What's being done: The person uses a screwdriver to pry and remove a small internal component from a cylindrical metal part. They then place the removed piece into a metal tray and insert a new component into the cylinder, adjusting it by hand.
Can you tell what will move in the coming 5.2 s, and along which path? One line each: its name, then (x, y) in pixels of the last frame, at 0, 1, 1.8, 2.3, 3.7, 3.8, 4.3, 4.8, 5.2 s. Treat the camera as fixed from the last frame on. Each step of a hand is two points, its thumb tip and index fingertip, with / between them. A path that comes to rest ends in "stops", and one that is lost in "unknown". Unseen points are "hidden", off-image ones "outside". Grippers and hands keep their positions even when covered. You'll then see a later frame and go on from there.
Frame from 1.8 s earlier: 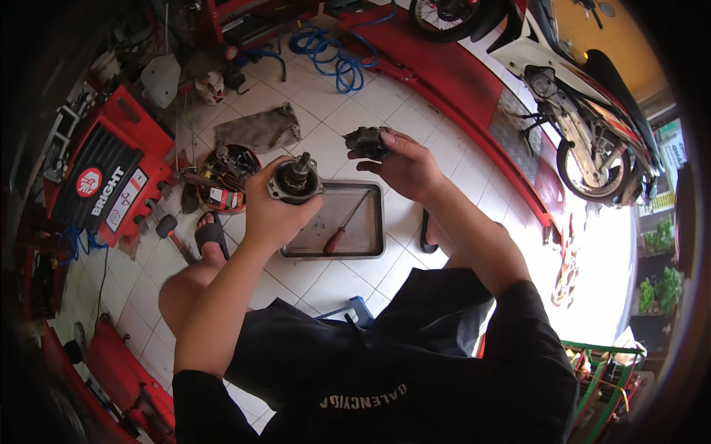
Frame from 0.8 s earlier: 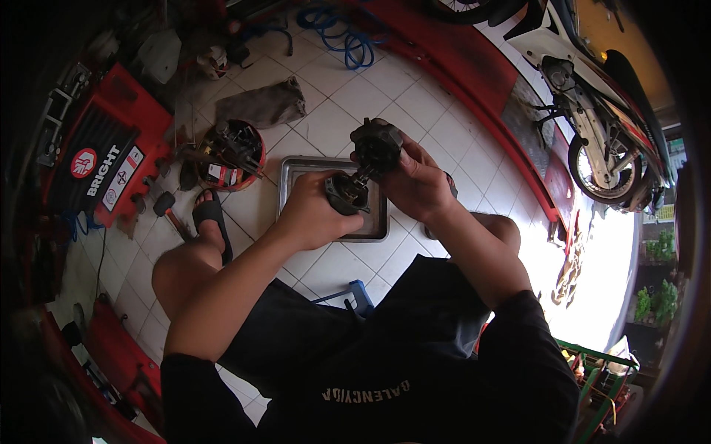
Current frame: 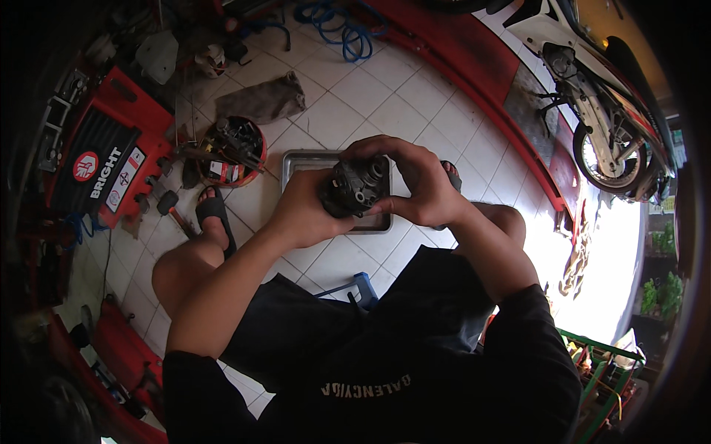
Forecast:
cylindrical metal motor housing: (333, 195) (332, 199) (332, 201) (333, 205) (337, 215) (338, 213) (338, 221) (335, 234) (333, 210)
metal motor end cap: (359, 184) (351, 193) (348, 193) (353, 204) (356, 213) (358, 210) (354, 220) (354, 237) (353, 208)
left hand: (355, 219)/(355, 188) (346, 218)/(334, 195) (337, 215)/(330, 192) (340, 224)/(340, 192) (343, 237)/(347, 205) (346, 235)/(349, 203) (335, 239)/(335, 212) (343, 255)/(348, 230) (345, 236)/(355, 203)
right hand: (371, 214)/(357, 155) (358, 229)/(354, 174) (352, 229)/(352, 164) (375, 214)/(349, 176) (371, 230)/(348, 186) (373, 231)/(353, 182) (367, 236)/(349, 197) (379, 235)/(341, 210) (374, 252)/(353, 179)

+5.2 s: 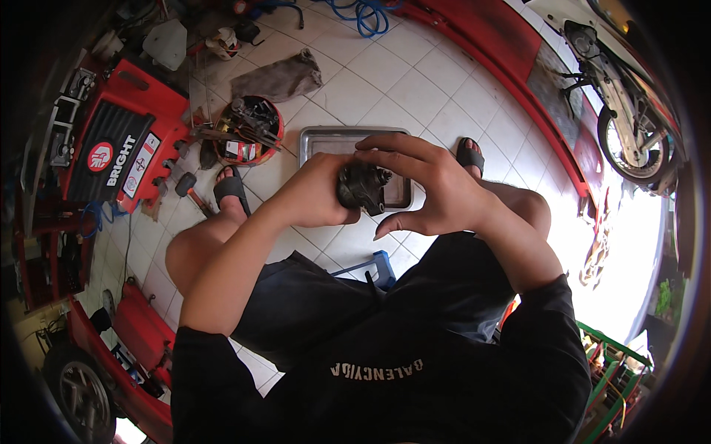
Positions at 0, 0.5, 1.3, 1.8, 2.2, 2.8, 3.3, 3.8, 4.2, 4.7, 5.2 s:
cylindrical metal motor housing: (345, 186) (336, 174) (345, 188) (349, 195) (340, 181) (345, 184) (340, 177) (344, 183) stops
metal motor end cap: (367, 184) (356, 167) (368, 185) (363, 191) (358, 176) (360, 181) (360, 172) (361, 181) stops
left hand: (359, 213)/(369, 179) (372, 190)/(357, 152) (367, 202)/(360, 163) (340, 197)/(345, 171) (350, 193)/(345, 163) (361, 202)/(344, 158) (363, 192)/(350, 158) (368, 201)/(354, 162) (359, 202)/(351, 168) stops
right hand: (386, 231)/(363, 154) (373, 216)/(372, 180) (387, 213)/(361, 156) (366, 220)/(365, 166) (366, 219)/(366, 145) (362, 214)/(364, 152) (378, 198)/(367, 122) (368, 215)/(368, 156) (367, 216)/(364, 165) stops

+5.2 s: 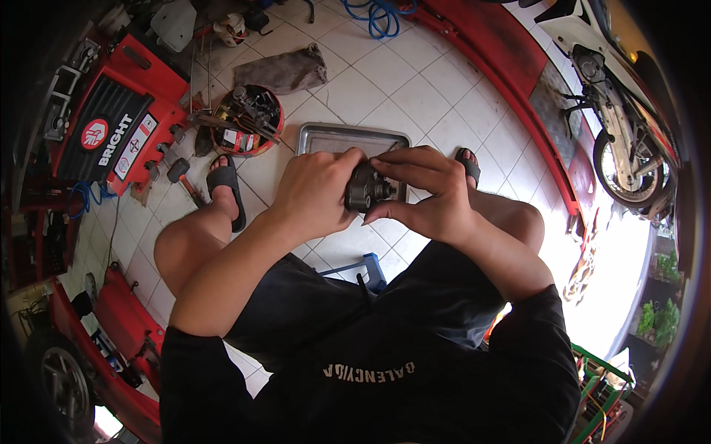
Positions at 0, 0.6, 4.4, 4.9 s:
cylindrical metal motor housing: (350, 189) (338, 188) (319, 153) (275, 128)
metal motor end cap: (368, 188) (359, 199) (312, 119) (248, 103)
left hand: (362, 203)/(357, 169) (369, 212)/(370, 168) (346, 136)/(336, 135) (302, 94)/(297, 98)
right hand: (373, 220)/(377, 168) (377, 250)/(396, 155) unknown

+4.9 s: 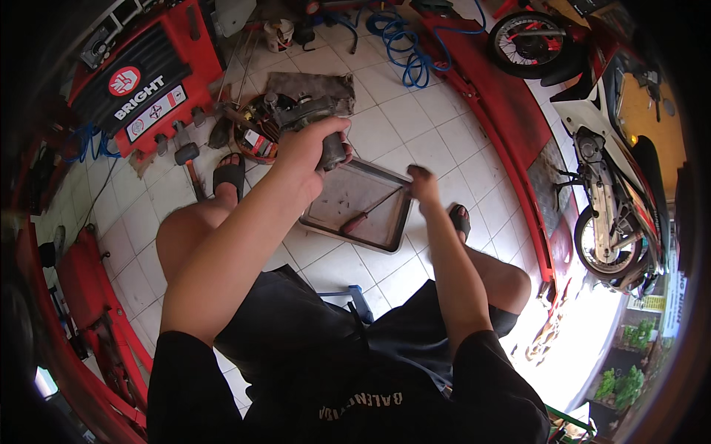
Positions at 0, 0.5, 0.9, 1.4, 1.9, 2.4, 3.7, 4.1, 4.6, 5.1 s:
cylindrical metal motor housing: (325, 144) (295, 149) (309, 144) (335, 138) (350, 139) (369, 167) (380, 192) (378, 197) (380, 189) (383, 195)
metal motor end cap: (308, 113) (282, 124) (310, 129) (333, 108) (342, 107) (372, 135) (375, 160) (371, 166) (373, 160) (376, 165)
small screw: hidden hidden hidden hidden (415, 134) (401, 137) hidden hidden hidden hidden
left hand: (361, 123)/(353, 124) (316, 130)/(310, 131) (338, 151)/(332, 138) (299, 96)/(352, 110) (316, 95)/(353, 116) (350, 125)/(376, 132) (354, 148)/(388, 158) (353, 154)/(385, 166) (358, 152)/(388, 157) (360, 156)/(389, 161)
right hand: (419, 175)/(423, 171) (348, 212)/(350, 210) (347, 212)/(349, 208) (348, 205)/(348, 196) (420, 143)/(414, 133) (399, 161)/(409, 136) (395, 168)/(399, 157) (392, 171)/(395, 167) (395, 167)/(394, 165) (391, 173)/(394, 171)

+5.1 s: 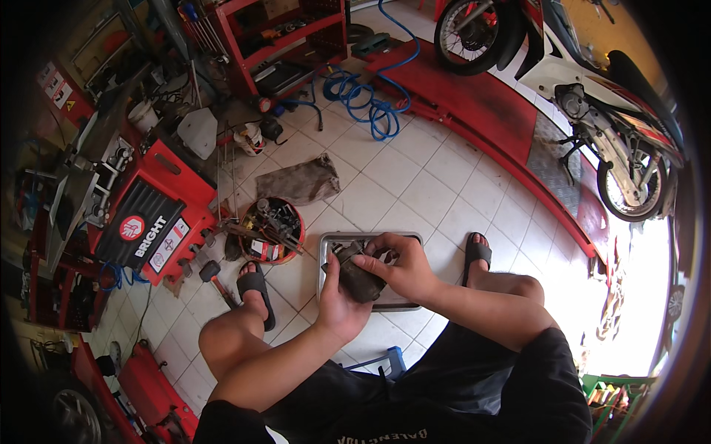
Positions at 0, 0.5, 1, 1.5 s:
right hand: (357, 262)/(367, 254) (361, 257)/(373, 243) (360, 259)/(370, 248) (369, 252)/(376, 246)

